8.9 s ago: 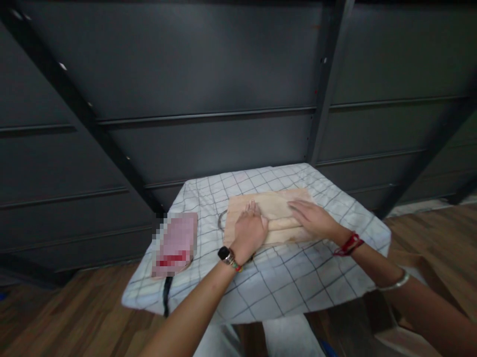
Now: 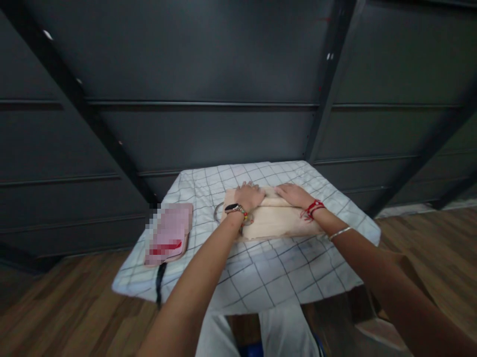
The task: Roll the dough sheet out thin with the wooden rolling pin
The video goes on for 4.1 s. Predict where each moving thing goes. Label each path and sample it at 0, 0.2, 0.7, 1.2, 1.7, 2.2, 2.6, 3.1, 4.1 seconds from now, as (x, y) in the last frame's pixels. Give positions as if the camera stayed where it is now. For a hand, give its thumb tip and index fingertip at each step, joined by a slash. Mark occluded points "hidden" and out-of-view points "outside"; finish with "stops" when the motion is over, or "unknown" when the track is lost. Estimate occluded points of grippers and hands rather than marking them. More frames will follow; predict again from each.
wooden rolling pin: (274, 202) (273, 209) (271, 211) (269, 195) (269, 199) (272, 220) (271, 200) (271, 197) (269, 201)
right hand: (277, 192)/(276, 193) (278, 204)/(276, 199) (278, 210)/(275, 201) (273, 177)/(274, 181) (273, 188)/(272, 190) (285, 230)/(277, 214) (275, 192)/(274, 191) (274, 186)/(274, 189) (274, 192)/(272, 191)

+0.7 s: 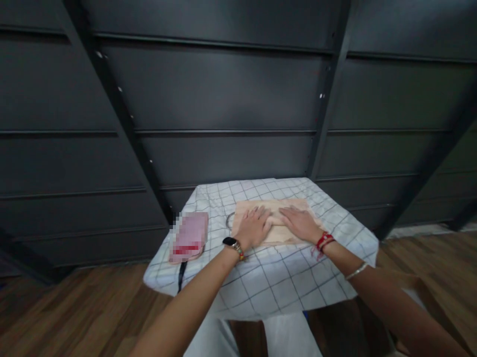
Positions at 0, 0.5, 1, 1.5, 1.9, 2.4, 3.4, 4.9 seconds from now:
wooden rolling pin: (277, 220) (274, 207) (275, 211) (277, 227) (276, 212) (276, 209) (275, 212) (277, 222)
left hand: (271, 223)/(271, 212) (265, 195)/(264, 199) (267, 201)/(264, 206) (269, 234)/(266, 221) (268, 201)/(265, 207) (268, 196)/(267, 201) (271, 201)/(267, 204) (271, 217)/(271, 214)
right hand: (282, 219)/(280, 212) (278, 191)/(279, 195) (278, 201)/(277, 203) (289, 236)/(282, 223) (280, 203)/(279, 204) (279, 199)/(279, 202) (279, 203)/(277, 203) (286, 223)/(281, 218)

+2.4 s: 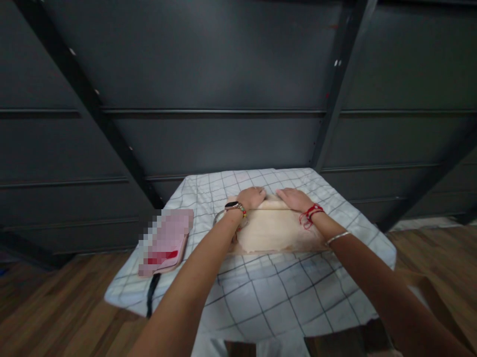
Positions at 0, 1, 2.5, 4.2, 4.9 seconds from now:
wooden rolling pin: (274, 205) (272, 210) (273, 225) (270, 227) (269, 213)
left hand: (265, 191)/(264, 196) (267, 198)/(263, 199) (266, 219)/(267, 213) (268, 217)/(268, 209) unknown
right hand: (277, 195)/(277, 197) (276, 201)/(274, 199) (285, 227)/(278, 218) (277, 227)/(267, 216) (272, 207)/(269, 202)

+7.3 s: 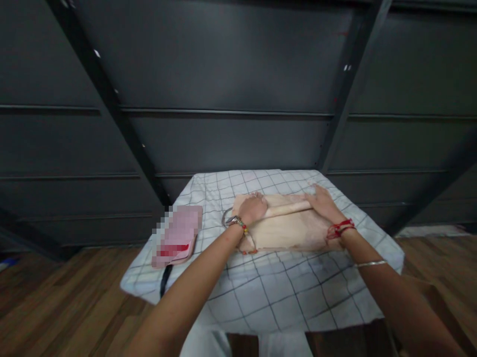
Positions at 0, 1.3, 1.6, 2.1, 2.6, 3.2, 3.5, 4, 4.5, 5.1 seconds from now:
wooden rolling pin: (285, 209) (277, 219) (277, 230) (278, 229) (277, 220) (276, 221) (273, 212) (272, 216) stops
left hand: (263, 202)/(262, 203) (259, 210)/(261, 202) (259, 212)/(261, 199) (262, 212)/(263, 199) (265, 216)/(262, 203) (264, 210)/(263, 201) (260, 199)/(259, 192) (263, 205)/(264, 196) (263, 207)/(266, 197) unknown
right hand: (303, 196)/(305, 185) (290, 220)/(284, 211) (289, 220)/(283, 210) (291, 220)/(285, 210) (283, 207)/(278, 201) (286, 212)/(282, 203) (279, 200)/(274, 195) (282, 208)/(274, 199) (280, 212)/(272, 203) (277, 215)/(270, 207)

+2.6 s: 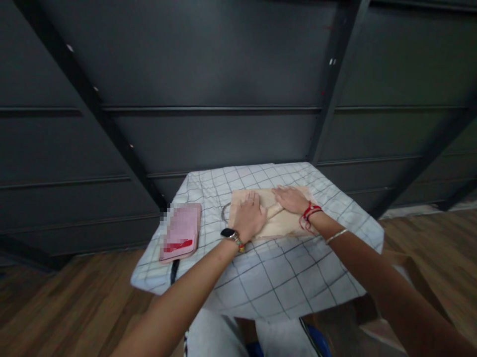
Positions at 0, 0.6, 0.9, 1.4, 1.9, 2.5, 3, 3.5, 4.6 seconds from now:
wooden rolling pin: (274, 210) (272, 211) (269, 203) (268, 206) (269, 210) (269, 210) (263, 218) (267, 212) (271, 218)
left hand: (262, 207)/(258, 195) (261, 201)/(259, 193) (256, 192)/(254, 185) (259, 197)/(260, 188) (259, 199)/(261, 189) unknown
right hand: (279, 198)/(273, 192) (281, 202)/(277, 194) (274, 192)/(269, 187) (277, 198)/(270, 191) (276, 202)/(267, 194) (273, 205)/(266, 198) (271, 216)/(262, 206) (275, 203)/(271, 193) (285, 217)/(276, 195)

